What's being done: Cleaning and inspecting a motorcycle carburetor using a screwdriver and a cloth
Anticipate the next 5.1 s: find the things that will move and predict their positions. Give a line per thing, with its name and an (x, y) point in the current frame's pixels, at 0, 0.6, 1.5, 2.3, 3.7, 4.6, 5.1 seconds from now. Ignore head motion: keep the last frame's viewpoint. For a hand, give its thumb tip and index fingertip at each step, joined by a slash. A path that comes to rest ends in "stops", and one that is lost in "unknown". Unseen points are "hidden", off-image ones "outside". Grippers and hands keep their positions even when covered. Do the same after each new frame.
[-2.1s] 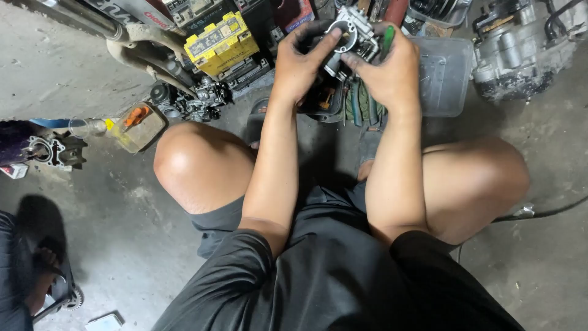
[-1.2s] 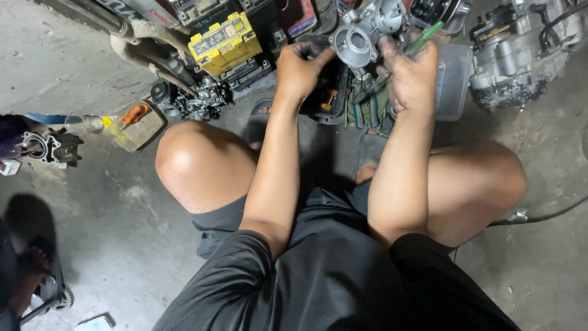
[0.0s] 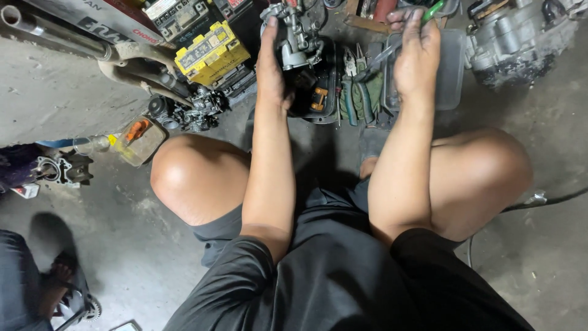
silver metal carburetor: (295, 37) (289, 37) (283, 35) (283, 35) (302, 40) stops
toothbrush with green-tipped handle: (397, 44) (332, 69) (363, 36) (356, 43) (373, 43) (370, 44) (388, 36)
left hand: (269, 27)/(289, 21) (258, 30)/(281, 14) (250, 27)/(285, 22) (249, 31)/(285, 14) (272, 39)/(274, 26) (292, 37)/(285, 21) (276, 37)/(277, 26)
right hand: (418, 13)/(397, 18) (327, 69)/(332, 62) (393, 21)/(401, 11) (369, 32)/(386, 24) (392, 24)/(412, 15) (382, 27)/(404, 16) (411, 17)/(429, 12)

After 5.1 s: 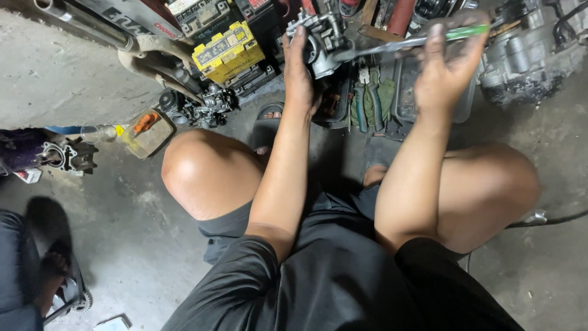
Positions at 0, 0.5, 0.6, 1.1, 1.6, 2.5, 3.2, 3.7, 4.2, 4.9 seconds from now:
silver metal carburetor: (321, 42) (326, 49) (325, 47) (325, 48) (326, 47) (332, 47) (333, 53) (335, 51) (338, 47) (346, 56)
toothbrush with green-tipped handle: (411, 43) (408, 46) (407, 45) (400, 46) (391, 45) (419, 43) (418, 48) (410, 48) (452, 36) (440, 39)
left hand: (299, 37)/(298, 27) (299, 36)/(322, 33) (297, 36)/(321, 29) (297, 34)/(320, 26) (291, 32)/(324, 35) (317, 33)/(312, 27) (341, 49)/(320, 30) (341, 45)/(323, 29) (354, 74)/(323, 15) (363, 85)/(339, 28)
right hand: (435, 26)/(454, 22) (423, 35)/(445, 31) (418, 37)/(440, 28) (408, 40)/(432, 37) (404, 40)/(427, 38) (422, 35)/(448, 28) (426, 32)/(449, 28) (406, 36)/(428, 33) (492, 34)/(526, 26) (457, 26)/(487, 23)

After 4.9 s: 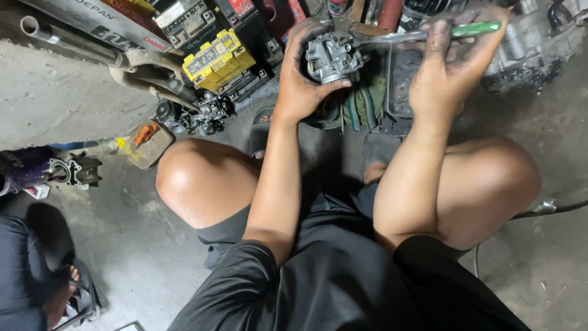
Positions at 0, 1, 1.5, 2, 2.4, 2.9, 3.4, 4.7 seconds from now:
silver metal carburetor: (333, 58) (327, 72) (329, 76) (336, 80) (336, 104) (336, 113) stops
toothbrush with green-tipped handle: (423, 35) (420, 45) (432, 43) (423, 48) (413, 59) (415, 55) (413, 59) (408, 61)
left hand: (353, 86)/(324, 30) (306, 83)/(324, 38) (311, 80)/(325, 39) (316, 82)/(332, 45) (323, 91)/(344, 71) (330, 93)/(350, 82) (330, 98)/(353, 89) (323, 99)/(349, 90)
right hand: (439, 21)/(468, 16) (454, 20)/(469, 4) (482, 22)/outside (463, 24)/outside (450, 28)/(456, 10) (455, 25)/(459, 4) (453, 28)/(458, 10) (445, 27)/(447, 15)

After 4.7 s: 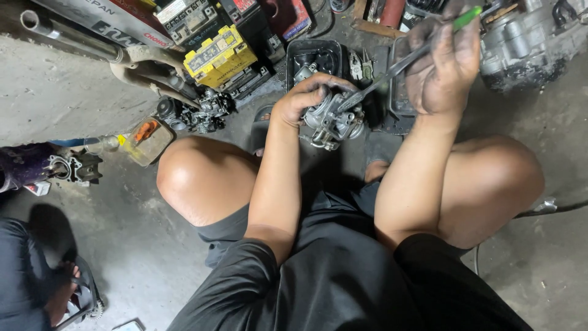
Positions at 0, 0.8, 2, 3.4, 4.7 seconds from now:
silver metal carburetor: (334, 117) (334, 92) (326, 87) (331, 81) (329, 109)
toothbrush with green-tipped handle: (409, 60) (402, 58) (432, 47) (454, 38) (368, 84)
left hand: (324, 98)/(350, 90) (312, 86)/(340, 56) (306, 75)/(323, 55) (304, 64)/(325, 54) (322, 76)/(346, 62)
right hand: (446, 26)/(448, 14) (435, 30)/(449, 4) (472, 22)/outside (501, 38)/(549, 22) (344, 101)/(343, 87)

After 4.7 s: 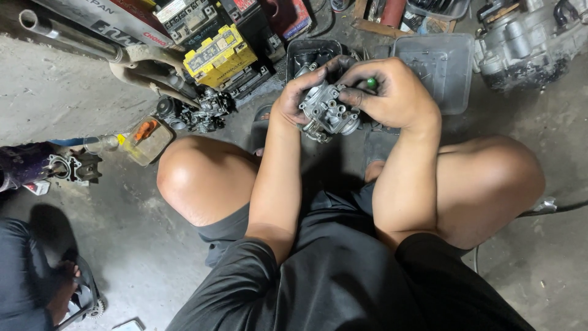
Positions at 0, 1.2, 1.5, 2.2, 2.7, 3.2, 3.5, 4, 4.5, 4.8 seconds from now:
silver metal carburetor: (329, 109) (328, 51) (298, 39) (316, 50) (300, 45) (307, 43) (301, 36) (294, 36) (307, 38) (310, 37)
toothbrush with green-tipped handle: (367, 84) (382, 60) (367, 57) (350, 70) (387, 43) (394, 33) (390, 39) (359, 62) (343, 106) (343, 98)
left hand: (322, 75)/(346, 62) (313, 50)/(308, 35) (275, 36)/(291, 29) (302, 43)/(304, 32) (277, 37)/(292, 38) (292, 42)/(293, 28) (292, 40)/(280, 22) (285, 39)/(275, 21) (309, 53)/(289, 15) (317, 51)/(295, 17)
right hand: (344, 101)/(343, 87) (372, 36)/(379, 22) (385, 30)/(371, 32) (348, 74)/(334, 57) (431, 21)/(426, 11) (447, 24)/(457, 8) (433, 39)/(437, 27) (373, 80)/(398, 77) (341, 109)/(340, 123) (344, 104)/(341, 116)

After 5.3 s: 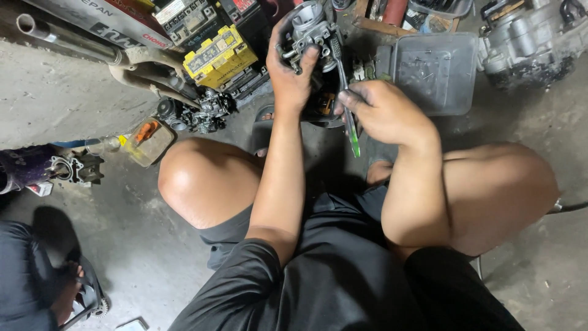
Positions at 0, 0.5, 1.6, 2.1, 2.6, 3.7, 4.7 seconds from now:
silver metal carburetor: (311, 36) (307, 37) (317, 48) stops
toothbrush with green-tipped handle: (345, 97) (353, 85) (378, 85) (371, 87) (374, 84) (367, 90) (385, 92)
left hand: (318, 48)/(295, 17) (320, 47)/(291, 17) (323, 43)/(303, 27) (316, 40)/(301, 27) (310, 36)/(301, 28) (299, 31)/(302, 31) (301, 34)/(303, 31)
right hand: (347, 100)/(342, 113) (357, 90)/(359, 102) (381, 88)/(376, 96) (372, 86)/(368, 100) (379, 90)/(373, 82) (373, 92)/(363, 95) (389, 96)/(380, 95)

